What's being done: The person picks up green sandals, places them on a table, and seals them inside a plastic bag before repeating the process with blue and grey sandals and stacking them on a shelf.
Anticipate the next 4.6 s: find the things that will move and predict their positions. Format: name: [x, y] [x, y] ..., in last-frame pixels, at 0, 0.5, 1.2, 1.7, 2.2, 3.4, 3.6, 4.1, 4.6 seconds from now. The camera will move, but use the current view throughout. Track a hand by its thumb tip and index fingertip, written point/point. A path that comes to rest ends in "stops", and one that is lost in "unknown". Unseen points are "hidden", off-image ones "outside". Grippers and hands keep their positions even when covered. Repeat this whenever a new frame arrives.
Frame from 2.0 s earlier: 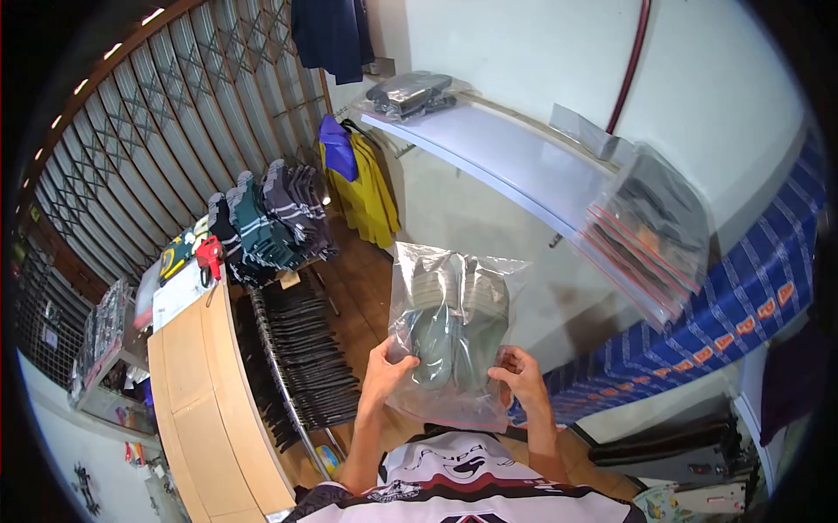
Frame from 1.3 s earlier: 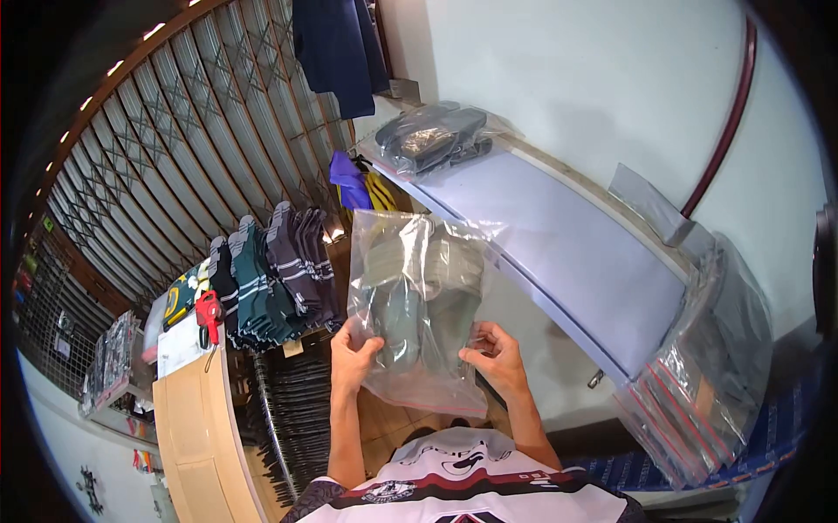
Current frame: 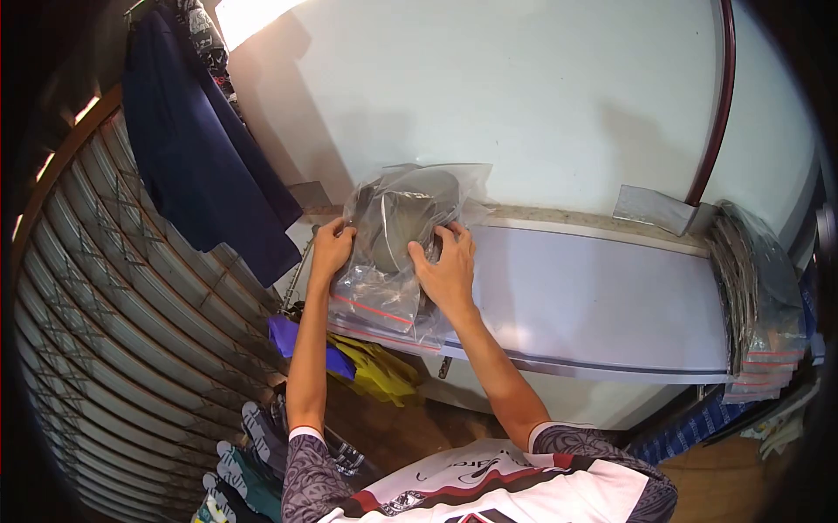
left hand: [351, 230]/[351, 221] [349, 214]/[332, 211] [388, 314]/[336, 314] outside outside unknown
right hand: [415, 247]/[439, 230] [423, 260]/[450, 235] [534, 436]/[532, 416] [575, 470]/[578, 470] [547, 519]/[549, 518] outside unknown

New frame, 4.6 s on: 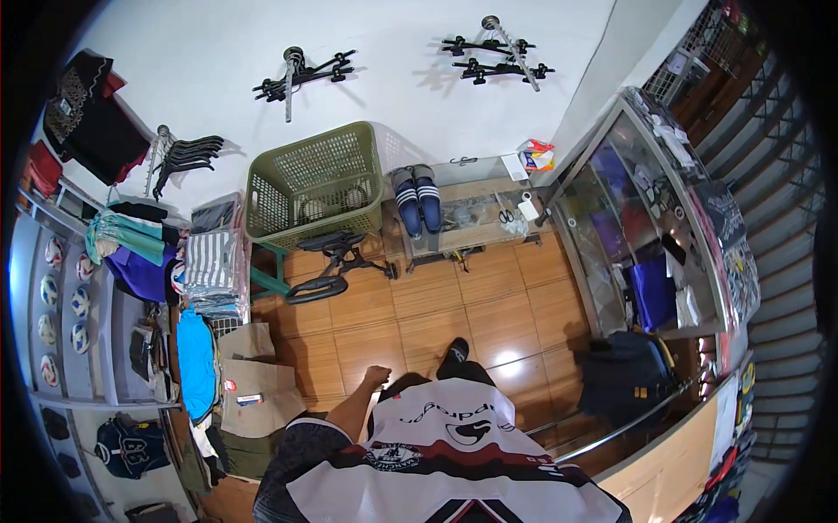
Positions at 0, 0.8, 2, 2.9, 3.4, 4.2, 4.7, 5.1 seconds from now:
pair of blue sandals with white stripes: [420, 207] [420, 207] [418, 206] [574, 253] [662, 355] [706, 420] [689, 469] [686, 472]
left hand: [391, 367]/[390, 370] [431, 239]/[433, 245] [416, 205]/[415, 206] [573, 239]/[572, 246] [680, 339]/[672, 348] [719, 426]/[716, 418] [697, 481]/[695, 475] [694, 484]/[693, 480]
right hand: [506, 406]/[503, 408] [524, 335]/[524, 341] [515, 258]/[518, 265] [593, 334]/[592, 333] [666, 389]/[677, 394] [698, 433]/[696, 454] [661, 476]/[656, 494] [664, 478]/[657, 496]

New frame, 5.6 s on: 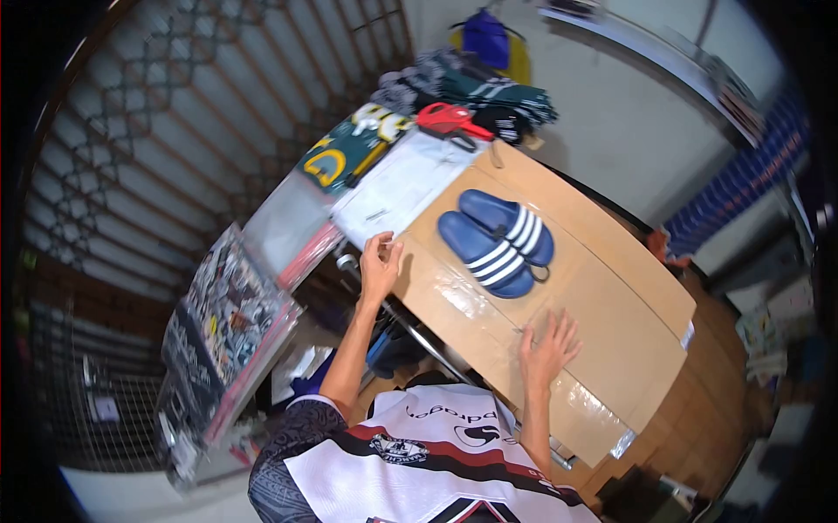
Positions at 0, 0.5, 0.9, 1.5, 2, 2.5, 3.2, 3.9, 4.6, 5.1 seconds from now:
clear plastic bag with red zip strip: [288, 228] [288, 228] [286, 220] [279, 225] [360, 215] [546, 310] [633, 388] [700, 407] [678, 412] [667, 402]
left hand: [399, 245]/[390, 235] [314, 245]/[306, 239] [314, 246]/[309, 242] [291, 241]/[289, 241] [388, 212]/[383, 205] [584, 355]/[594, 348] [628, 439]/[651, 426] [687, 362]/[693, 358] [699, 359]/[698, 353] [682, 342]/[682, 339]
right hand: [530, 330]/[554, 313] [529, 325]/[551, 309] [529, 321]/[550, 309] [534, 319]/[554, 308] [538, 320]/[558, 309] [606, 348]/[637, 331] [657, 418]/[661, 415] [658, 453]/[658, 454] [651, 442]/[652, 446] [631, 434]/[633, 438]

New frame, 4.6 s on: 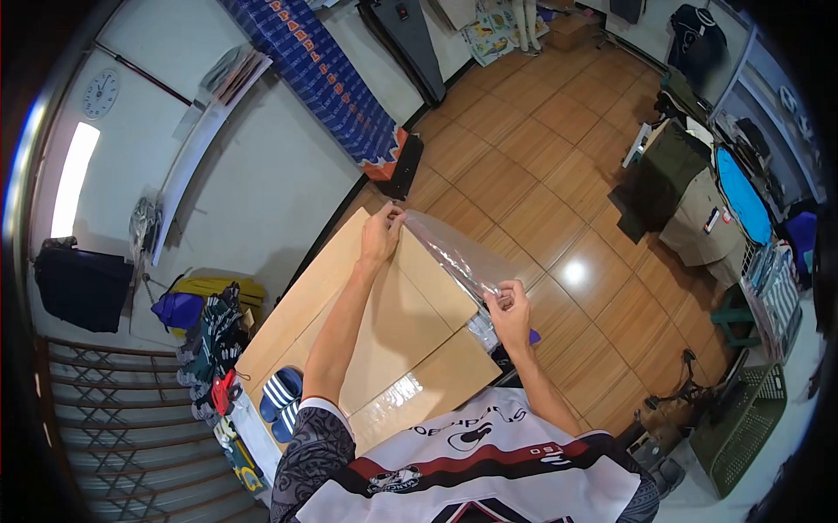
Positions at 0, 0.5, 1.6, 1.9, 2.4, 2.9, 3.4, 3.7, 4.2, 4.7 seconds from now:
pair of blue sandals with white stripes: [283, 401] [283, 401] [283, 401] [283, 401] [291, 404] [298, 396] [330, 366] [337, 361] [345, 354] [367, 330]
clear plastic bag with red zip strip: [456, 255] [430, 284] [380, 335] [371, 343] [362, 348] [358, 351] [355, 355] [360, 352] [351, 359] [341, 366]
left hand: [404, 217]/[400, 215] [376, 250]/[375, 248] [306, 327]/[306, 322] [297, 354]/[290, 341] [269, 427]/[259, 416] [285, 424]/[267, 415] [320, 405]/[296, 390] [320, 419]/[290, 390] [324, 418]/[295, 389] [342, 396]/[313, 366]
right hand: [488, 294]/[499, 287] [455, 338]/[461, 335] [367, 410]/[375, 409] [367, 410]/[374, 407] [342, 377]/[339, 369] [325, 368]/[331, 365] [314, 369]/[319, 365] [318, 367]/[323, 362] [313, 372]/[318, 368] [315, 387]/[321, 381]

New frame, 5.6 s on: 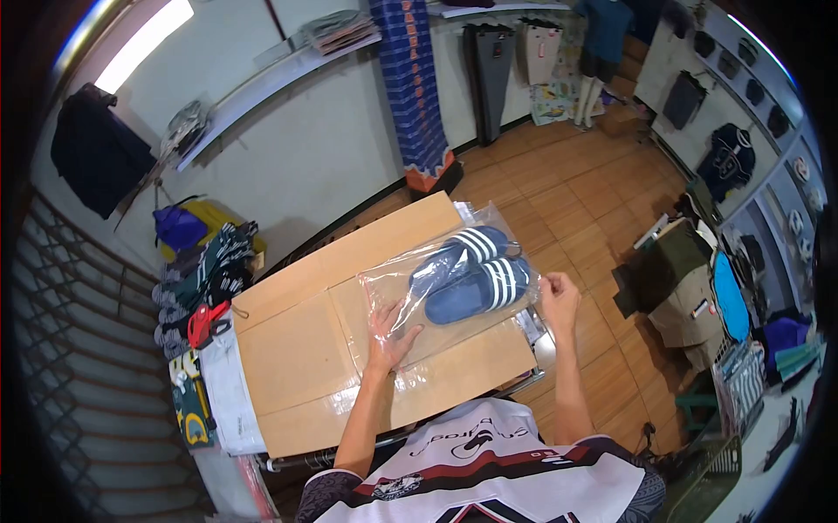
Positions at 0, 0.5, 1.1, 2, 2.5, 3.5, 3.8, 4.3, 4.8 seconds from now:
pair of blue sandals with white stripes: [471, 275] [467, 273] [515, 254] [538, 255] [434, 298] stops
clear plastic bag with red zip strip: [452, 285] [448, 284] [495, 267] [506, 279] [433, 326] [433, 330] [432, 334] stops
left hand: [422, 331]/[402, 303] [430, 324]/[411, 290] [399, 337]/[377, 320] [396, 328]/[401, 314] [386, 402]/[383, 399] stops
right hand: [544, 279]/[548, 277] [517, 246]/[515, 253] [564, 229]/[556, 232] [581, 205]/[577, 211] [422, 235]/[424, 237] [510, 384]/[508, 388] [511, 385]/[509, 389] [511, 386]/[509, 392] [505, 385]/[502, 392]

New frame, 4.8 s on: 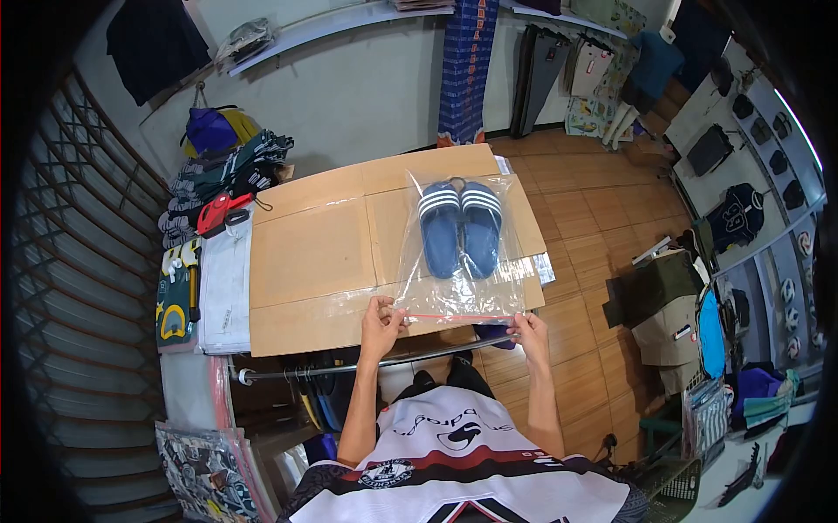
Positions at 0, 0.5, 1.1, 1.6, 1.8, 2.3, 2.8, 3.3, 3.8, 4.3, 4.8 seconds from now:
left hand: [401, 310]/[392, 303] [406, 309]/[394, 302] [411, 309]/[400, 294] [418, 311]/[411, 299] [422, 311]/[415, 300] [421, 309]/[417, 302] [428, 311]/[425, 307] [427, 311]/[422, 303] [436, 312]/[429, 304] [441, 314]/[434, 305] [445, 313]/[439, 305]
right hand: [517, 313]/[512, 320] [514, 312]/[508, 318] [510, 310]/[505, 316] [506, 310]/[501, 319] [501, 311]/[495, 320] [497, 311]/[493, 319] [492, 312]/[489, 320] [490, 314]/[485, 321] [484, 315]/[481, 320] [480, 315]/[476, 320] [475, 315]/[471, 320]

